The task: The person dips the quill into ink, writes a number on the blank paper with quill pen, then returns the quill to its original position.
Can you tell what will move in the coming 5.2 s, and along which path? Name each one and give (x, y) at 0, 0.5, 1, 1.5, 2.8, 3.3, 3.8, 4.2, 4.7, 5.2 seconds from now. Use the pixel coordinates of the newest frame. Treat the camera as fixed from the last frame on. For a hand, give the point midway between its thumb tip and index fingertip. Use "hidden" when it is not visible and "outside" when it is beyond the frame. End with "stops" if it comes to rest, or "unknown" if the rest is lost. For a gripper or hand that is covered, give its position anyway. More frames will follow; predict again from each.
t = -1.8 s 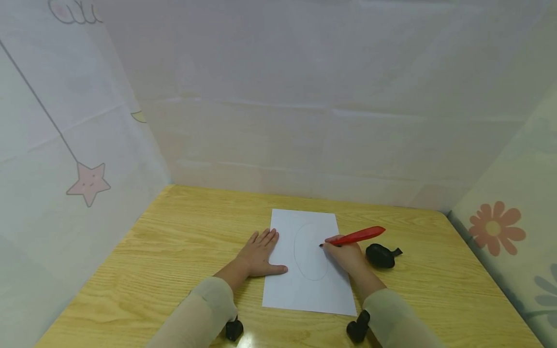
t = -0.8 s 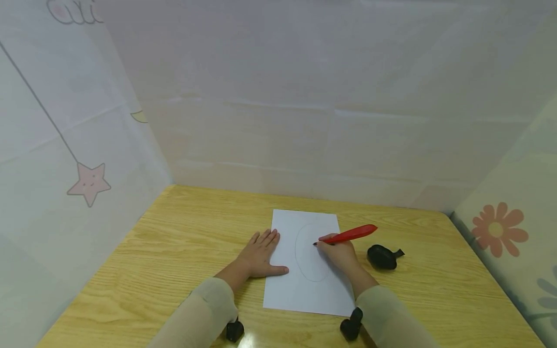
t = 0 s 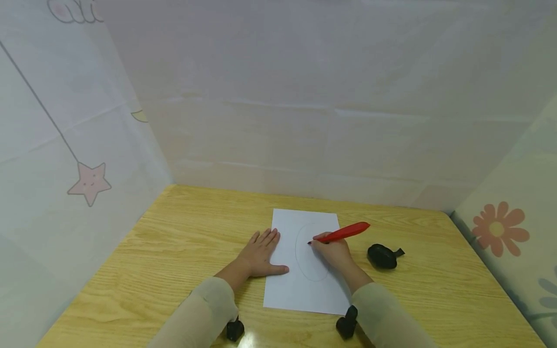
red feather quill pen: (342, 233) (337, 233) (335, 234) (332, 235) (341, 235) (355, 234) (370, 235) (387, 238) (408, 242) (424, 250)
right hand: (319, 243) (315, 243) (312, 244) (309, 246) (314, 239) (329, 236) (344, 233) (359, 233) (379, 235) (399, 240)

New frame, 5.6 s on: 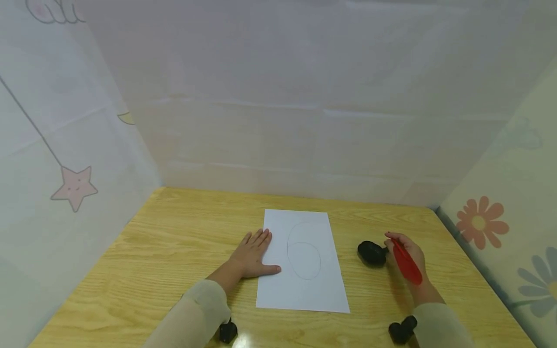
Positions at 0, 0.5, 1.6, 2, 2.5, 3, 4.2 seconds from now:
red feather quill pen: (404, 259) (389, 264) (402, 280) (401, 284) stops
right hand: (394, 239) (402, 238) (397, 247) (397, 252) (396, 255) (396, 256) (398, 247)

